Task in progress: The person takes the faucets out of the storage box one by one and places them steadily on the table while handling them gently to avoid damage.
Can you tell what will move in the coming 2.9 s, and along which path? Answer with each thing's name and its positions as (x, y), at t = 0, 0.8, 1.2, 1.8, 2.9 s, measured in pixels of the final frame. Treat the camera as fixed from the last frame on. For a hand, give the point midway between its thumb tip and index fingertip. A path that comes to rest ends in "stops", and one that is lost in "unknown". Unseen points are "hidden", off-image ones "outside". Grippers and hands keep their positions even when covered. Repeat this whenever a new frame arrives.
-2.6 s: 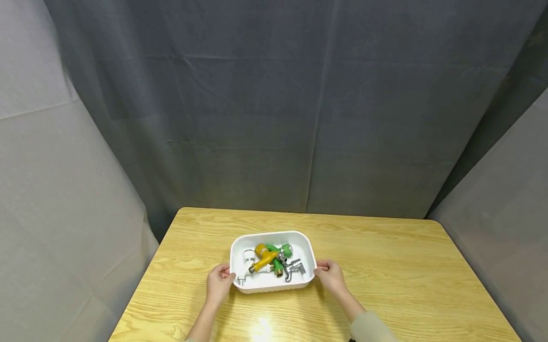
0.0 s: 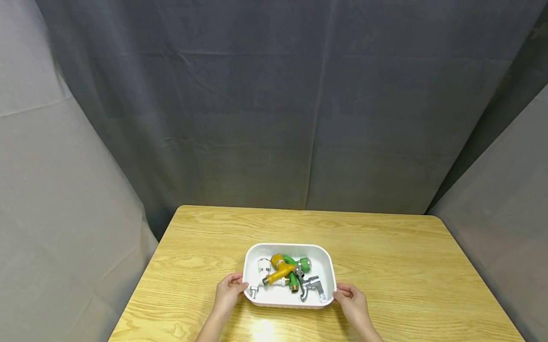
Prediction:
right hand: (342, 285) (338, 250) (319, 247) (292, 258) (296, 267)

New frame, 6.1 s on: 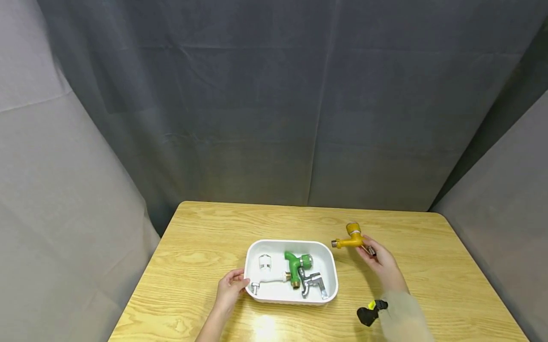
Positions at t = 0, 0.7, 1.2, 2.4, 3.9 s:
yellow faucet: (355, 240) (358, 256) stops
right hand: (369, 234) (371, 252) (368, 252) (370, 258) (335, 237)

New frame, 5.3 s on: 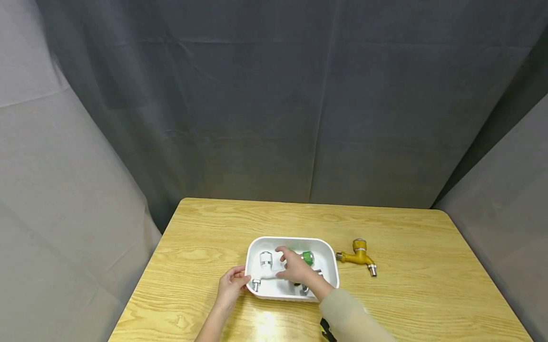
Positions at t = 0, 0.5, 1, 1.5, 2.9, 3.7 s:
white faucet: (266, 272) (266, 272) (266, 272) (267, 271) (267, 263) (288, 241)

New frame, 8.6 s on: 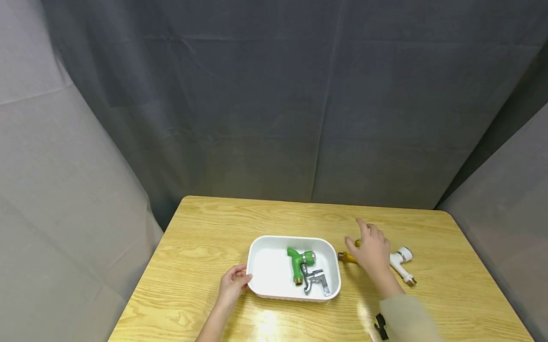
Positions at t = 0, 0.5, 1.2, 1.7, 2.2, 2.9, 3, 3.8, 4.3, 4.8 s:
right hand: (358, 227) (317, 234) (296, 255) (296, 261) (297, 267) (300, 272) (300, 272) (296, 267) (294, 262) (300, 257)

